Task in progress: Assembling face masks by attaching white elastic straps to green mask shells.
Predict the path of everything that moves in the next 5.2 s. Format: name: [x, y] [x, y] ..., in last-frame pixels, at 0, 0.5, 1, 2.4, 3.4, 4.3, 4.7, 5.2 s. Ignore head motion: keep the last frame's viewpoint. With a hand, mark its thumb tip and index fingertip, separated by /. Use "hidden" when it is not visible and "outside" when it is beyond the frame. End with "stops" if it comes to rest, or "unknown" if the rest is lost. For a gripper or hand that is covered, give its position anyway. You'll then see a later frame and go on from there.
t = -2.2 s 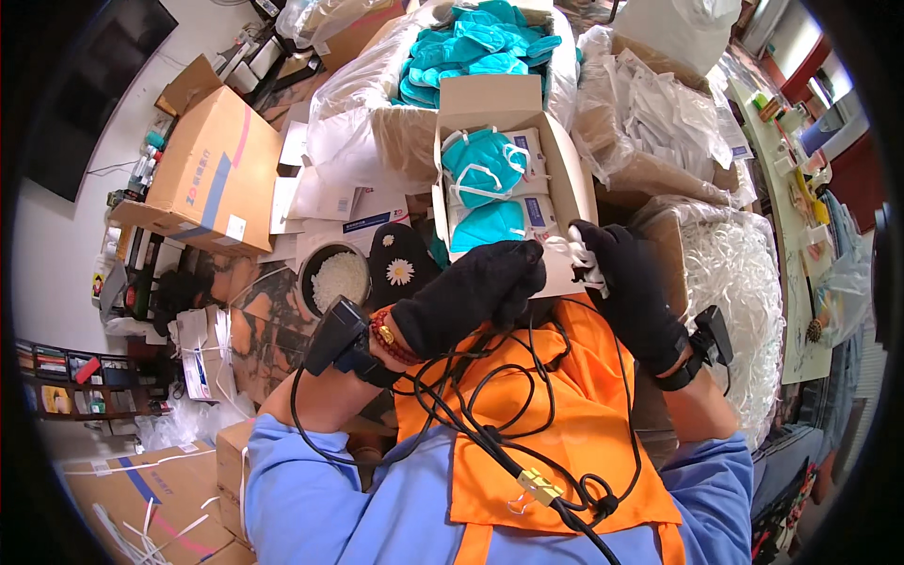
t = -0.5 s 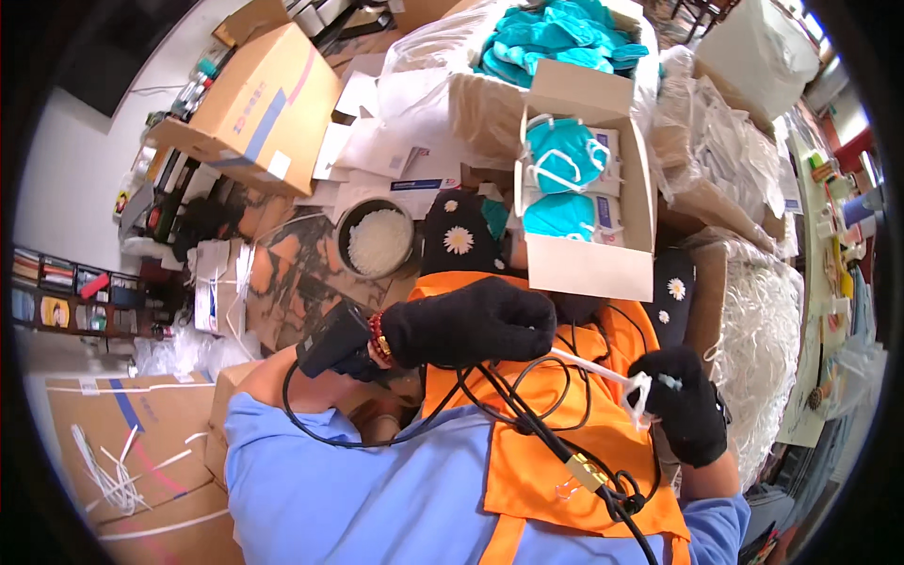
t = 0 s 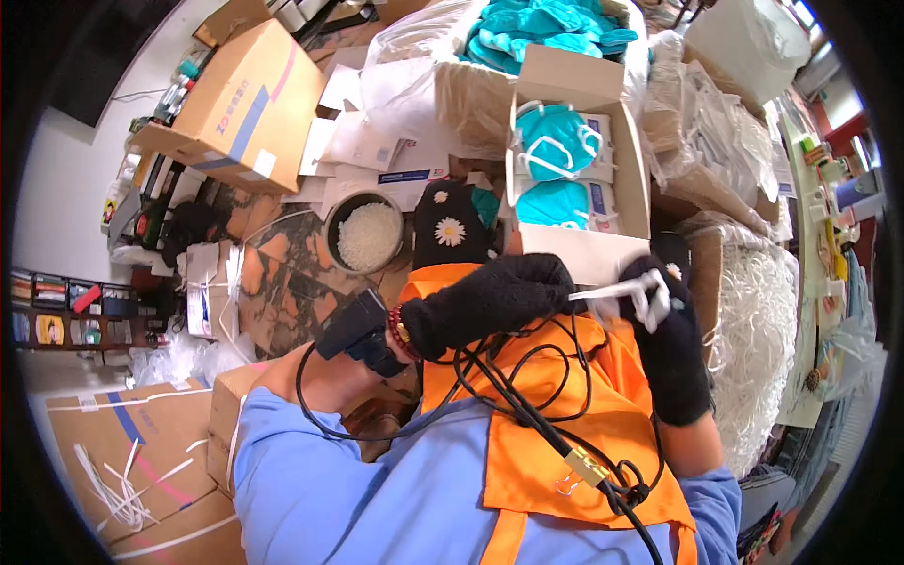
bunch of white elastic straps: [638, 292] [609, 340] hidden hidden hidden hidden hidden hidden
stack of teal face masks: [555, 140] [555, 140] [555, 140] [567, 147] [583, 159] [596, 163] [599, 132] [616, 142]
left hand: [561, 301]/[559, 303] [544, 352]/[537, 357] [390, 228]/[395, 229] [565, 153]/[547, 113] [546, 117]/[554, 112] [588, 129]/[582, 119] [600, 187]/[602, 172] [570, 149]/[603, 161]
right hand: [624, 303]/[621, 296] [608, 327]/[614, 298] [790, 308]/[794, 296] [594, 202]/[602, 174] [638, 176]/[625, 177] [600, 196]/[589, 184] [611, 173]/[596, 189] [626, 175]/[606, 190]

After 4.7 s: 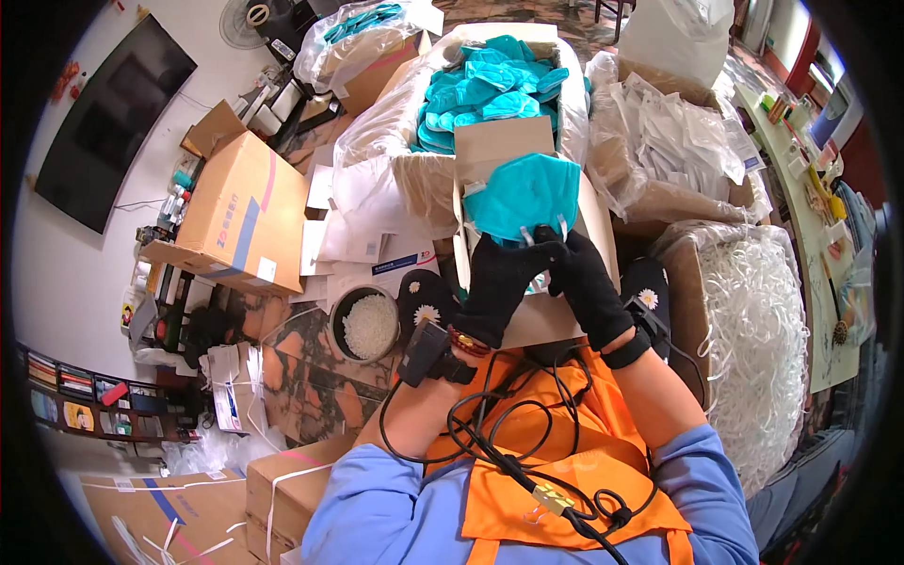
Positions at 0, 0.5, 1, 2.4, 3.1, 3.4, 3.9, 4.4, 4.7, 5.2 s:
stack of teal face masks: [525, 196] [539, 202] [543, 212] [593, 219] [568, 245] [560, 297] hidden hidden hidden hidden
bunch of white elastic straps: hidden [536, 256] [533, 310] [559, 300] [522, 295] [448, 222] [469, 235] [510, 206] [560, 206] [568, 223]
left hand: [538, 248]/[539, 232] [495, 225]/[535, 223] [543, 239]/[551, 252] [576, 284]/[588, 295] [455, 229]/[465, 230] [425, 166]/[427, 188] [442, 193]/[471, 191] [491, 189]/[536, 182] [560, 249]/[576, 234] [561, 246]/[577, 240]
right hand: [543, 232]/[540, 248] [555, 230]/[546, 247] [548, 279]/[567, 273] [613, 242]/[606, 230] [548, 292]/[541, 254] [569, 333]/[560, 284] [511, 101]/[492, 95] [510, 244]/[511, 238] [559, 179]/[547, 205] [575, 163]/[551, 183]

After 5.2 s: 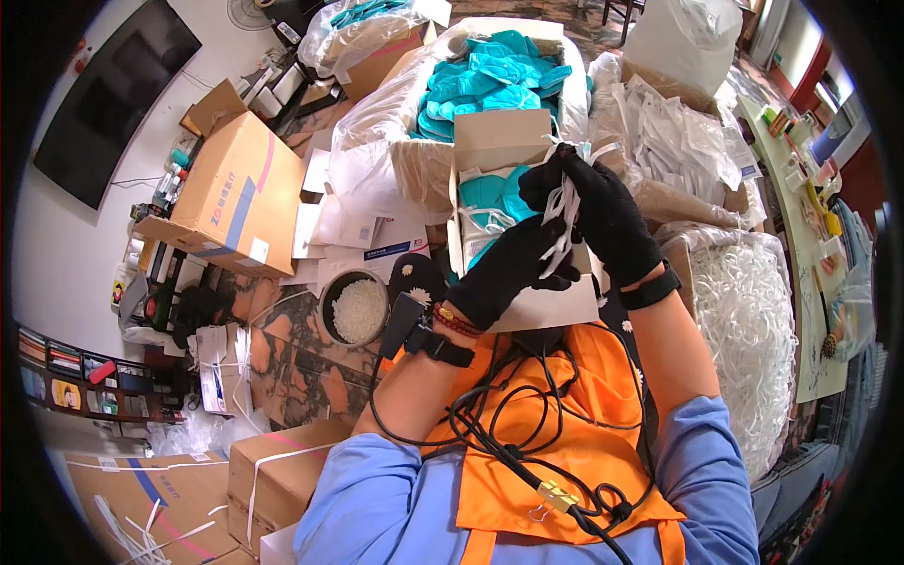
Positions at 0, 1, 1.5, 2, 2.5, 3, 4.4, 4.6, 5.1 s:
bunch of white elastic straps: [562, 212] [586, 233] [582, 221] [555, 249] [551, 268] [571, 337] hidden hidden hidden
teal face mask: [520, 189] [520, 189] [520, 189] [520, 189] [520, 189] [520, 189] [520, 189] [520, 189] [545, 175]
teal face mask: [482, 195] [482, 195] [482, 195] [482, 195] [482, 195] [482, 195] [482, 195] [482, 195] [504, 197]
left hand: [555, 234]/[570, 230] [573, 239]/[582, 232] [573, 256]/[572, 242] [551, 273]/[549, 250] [532, 279]/[541, 281] [553, 357]/[575, 332] [345, 308]/[331, 301] [369, 238]/[361, 243] [513, 222]/[490, 189]
right hand: [573, 153]/[548, 171] [607, 141]/[592, 172] [611, 150]/[592, 172] [569, 221]/[568, 149] [548, 278]/[542, 300] [565, 351]/[557, 344] [783, 311]/[792, 299] [748, 264]/[757, 257] [536, 239]/[544, 197]

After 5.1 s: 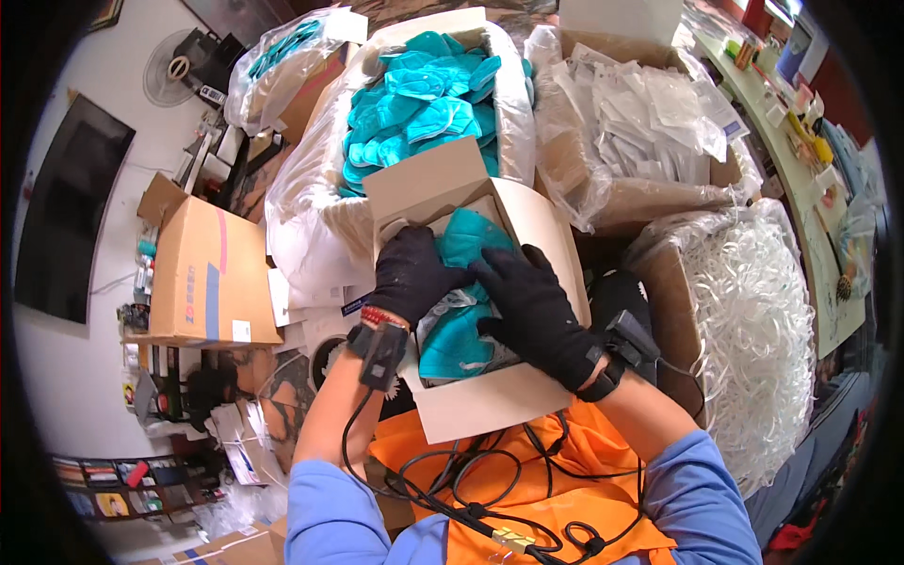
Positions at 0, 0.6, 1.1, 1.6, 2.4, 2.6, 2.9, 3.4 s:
teal face mask: [477, 236] [477, 261] [492, 292] [475, 248] [475, 211] [495, 196] [501, 197] [526, 164]
teal face mask: [448, 251] [461, 277] [430, 281] [420, 261] hidden hidden hidden hidden
teal face mask: [458, 343] [458, 343] [458, 343] [458, 343] [458, 343] [465, 347] [467, 343] [373, 361]
left hand: [464, 277]/[430, 243] [470, 294]/[460, 261] [423, 273]/[412, 259] [433, 318]/[440, 252] [476, 295]/[452, 281] [473, 329]/[450, 298] [475, 336]/[462, 291] [356, 334]/[361, 301]
right hand: [490, 304]/[486, 256] [509, 266]/[495, 228] [512, 297]/[493, 272] [504, 249]/[493, 248] [493, 244]/[490, 245] [509, 230]/[503, 224] [512, 232]/[506, 222] [542, 197]/[533, 190]

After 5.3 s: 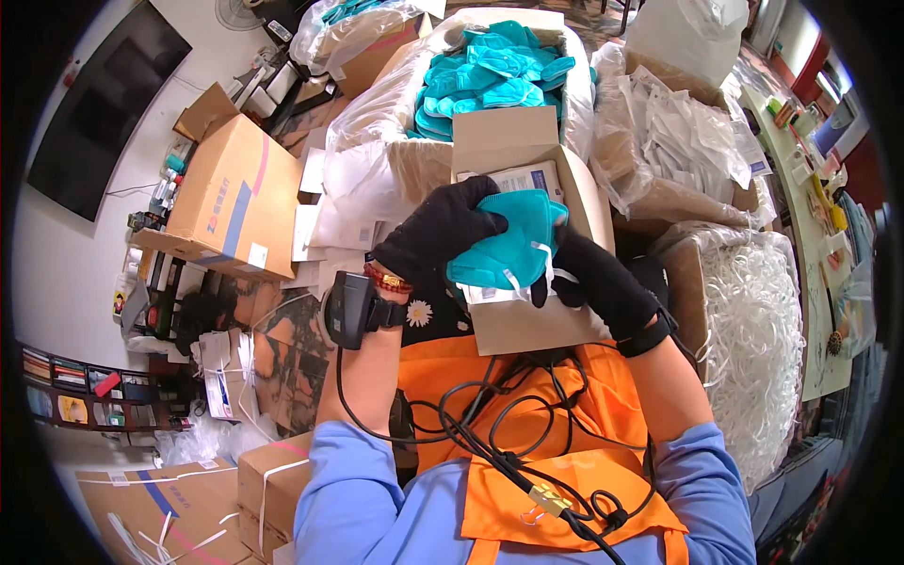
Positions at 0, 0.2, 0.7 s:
teal face mask: [506, 243] [535, 191] [533, 205]
left hand: [503, 226]/[502, 199] [478, 179]/[491, 152] [538, 233]/[535, 222]
right hand: [544, 268]/[535, 259] [553, 221]/[550, 235] [534, 254]/[533, 245]

